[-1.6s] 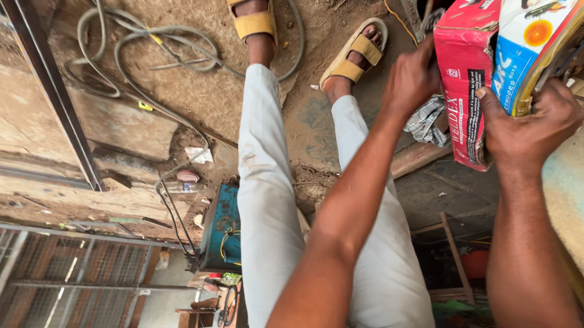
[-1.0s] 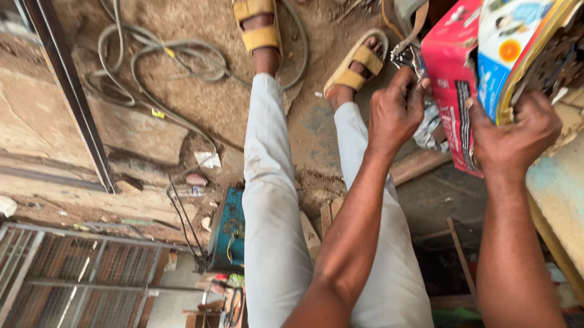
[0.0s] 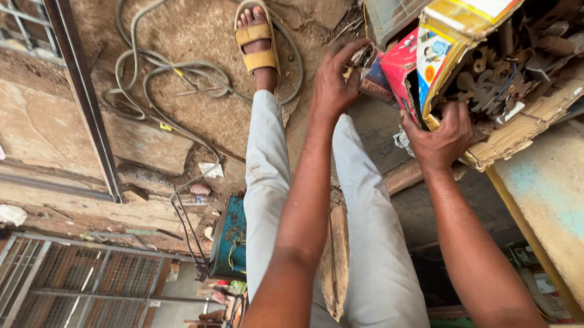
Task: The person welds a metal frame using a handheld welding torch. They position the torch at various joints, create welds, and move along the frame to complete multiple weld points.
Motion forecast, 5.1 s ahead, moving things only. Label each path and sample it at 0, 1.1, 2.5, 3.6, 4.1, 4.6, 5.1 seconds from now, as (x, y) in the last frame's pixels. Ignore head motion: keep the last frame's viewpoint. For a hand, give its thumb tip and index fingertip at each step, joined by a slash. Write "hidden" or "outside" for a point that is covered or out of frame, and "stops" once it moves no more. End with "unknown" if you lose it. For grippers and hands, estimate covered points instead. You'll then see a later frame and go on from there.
pale welding electrode: hidden hidden outside (196, 148) outside hidden hidden
left hand: (354, 70)/(364, 42) (370, 52)/(369, 47) outside (194, 126)/(200, 132) outside unknown
right hand: (407, 115)/(439, 119) (401, 110)/(435, 114) (401, 122)/(451, 120) unknown

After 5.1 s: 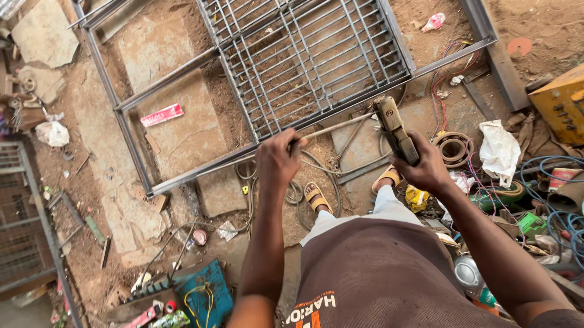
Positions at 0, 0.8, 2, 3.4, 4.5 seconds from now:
black welding electrode holder: (395, 130) (485, 95) (442, 95) (424, 110) (427, 99)
pale welding electrode: (303, 138) (465, 51) (439, 69) (407, 86) (416, 76)
rusty metal rod: (350, 138) (350, 138) (365, 138) (366, 107) (367, 106)
left hand: (303, 140)/(298, 145) (331, 168)/(328, 167) (360, 166)/(355, 164) (372, 119)/(375, 126) (374, 119)/(378, 127)
right hand: (392, 161)/(398, 141) (455, 113)/(489, 88) (424, 107)/(442, 96) (407, 122)/(416, 114) (411, 111)/(425, 99)

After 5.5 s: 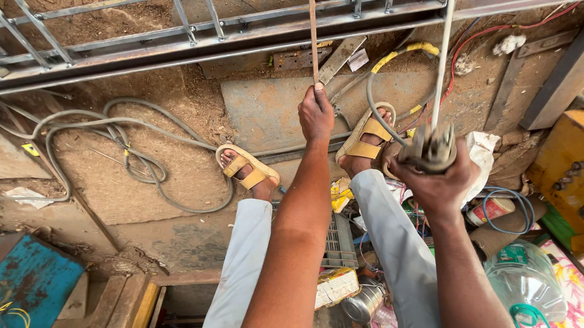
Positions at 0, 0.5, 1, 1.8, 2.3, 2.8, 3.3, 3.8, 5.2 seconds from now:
black welding electrode holder: (429, 151) (386, 159) (380, 162) (377, 160) (376, 159) (369, 167) (361, 163) stops
pale welding electrode: (443, 59) (385, 71) (381, 73) (379, 75) (379, 73) (364, 79) (356, 78) stops
rusty metal rod: (314, 44) (317, 47) (319, 47) (320, 49) stops
right hand: (389, 160)/(433, 139) (359, 172)/(391, 151) (355, 174)/(385, 154) (351, 173)/(383, 153) (349, 172)/(381, 153) (343, 177)/(375, 157) (338, 178)/(368, 155) (334, 179)/(365, 155) (332, 175)/(364, 154)

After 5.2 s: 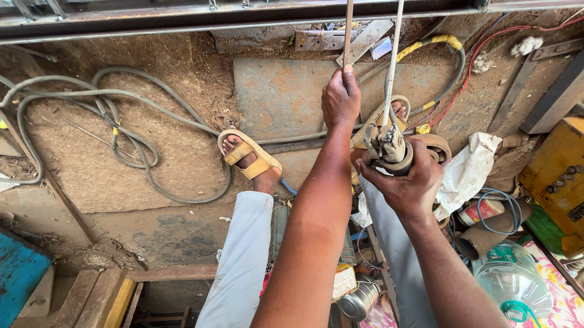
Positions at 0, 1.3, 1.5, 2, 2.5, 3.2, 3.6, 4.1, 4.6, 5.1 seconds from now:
black welding electrode holder: (391, 148) (522, 130) (527, 121) (533, 96) (531, 94) (536, 94) (535, 95) (534, 94) (535, 93) (531, 103)
pale welding electrode: (393, 58) outside outside (562, 11) (558, 10) (566, 13) (567, 13) (570, 14) (574, 14) outside
rusty metal rod: (348, 35) (339, 27) (332, 18) outside stops
left hand: (348, 67)/(351, 83) (341, 69)/(339, 82) (336, 71)/(331, 82) (328, 72)/(321, 85) stops
right hand: (359, 164)/(395, 142) (509, 133)/(530, 111) (522, 127)/(529, 108) (509, 113)/(516, 99) (509, 109)/(514, 92) (517, 107)/(517, 93) (519, 105)/(519, 94) (522, 105)/(517, 94) (522, 102)/(519, 93) (528, 110)/(524, 95)

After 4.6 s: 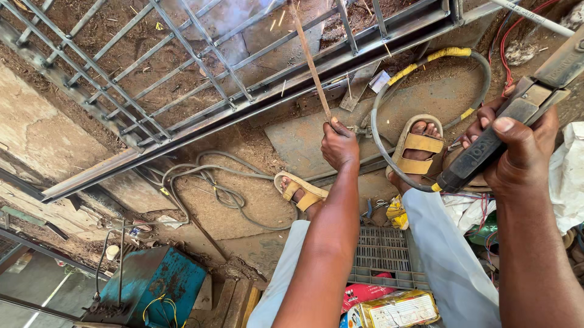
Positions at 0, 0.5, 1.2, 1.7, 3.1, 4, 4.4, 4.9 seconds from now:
black welding electrode holder: (520, 109) (519, 121) (533, 119) (534, 120) (533, 114) (527, 133) (370, 149) (289, 109)
pale welding electrode: (534, 17) (555, 16) (565, 17) (568, 17) (566, 8) (536, 28) (321, 30) (239, 50)
rusty metal rod: (310, 62) (310, 63) (309, 63) (309, 63) (309, 61) (311, 61) (304, 54) (285, 54)
left hand: (334, 119)/(334, 128) (335, 119)/(335, 129) (334, 119)/(333, 128) (334, 119)/(333, 128) (335, 119)/(333, 129) (336, 119)/(333, 123) (332, 139)/(340, 119) (339, 135)/(330, 119)
right hand: (496, 126)/(510, 108) (506, 133)/(518, 109) (523, 129)/(532, 106) (522, 126)/(532, 107) (523, 123)/(536, 103) (447, 167)/(526, 119) (379, 182)/(391, 126) (301, 156)/(293, 105)

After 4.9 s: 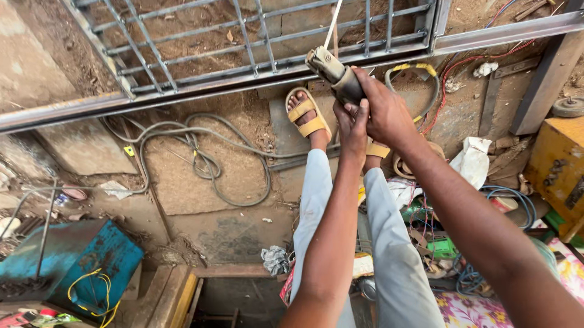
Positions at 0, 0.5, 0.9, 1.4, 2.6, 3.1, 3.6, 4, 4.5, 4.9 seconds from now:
black welding electrode holder: (338, 77) (323, 83) (333, 75) (334, 71) (330, 65) (329, 64) (329, 63) (329, 63) (328, 65) (317, 76)
pale welding electrode: (333, 23) (315, 30) (329, 30) (330, 27) (331, 15) (330, 17) (329, 15) (330, 14) (328, 16) (315, 22)
rusty metal rod: (336, 38) (331, 40) (329, 26) (329, 24) (326, 17) (326, 17) (326, 18) (325, 16) (325, 16) (326, 36)
left hand: (364, 104)/(350, 95) (353, 105)/(335, 95) (361, 100)/(340, 88) (363, 96)/(344, 84) (360, 84)/(341, 69) (359, 84)/(339, 71) (358, 82)/(337, 69) (358, 81)/(340, 69) (359, 83)/(337, 66) (348, 91)/(330, 80)
right hand: (350, 107)/(357, 70) (331, 112)/(339, 79) (333, 103)/(344, 74) (335, 99)/(348, 67) (332, 92)/(345, 60) (333, 94)/(344, 63) (330, 93)/(341, 63) (331, 92)/(343, 61) (332, 91)/(343, 60) (327, 101)/(333, 71)

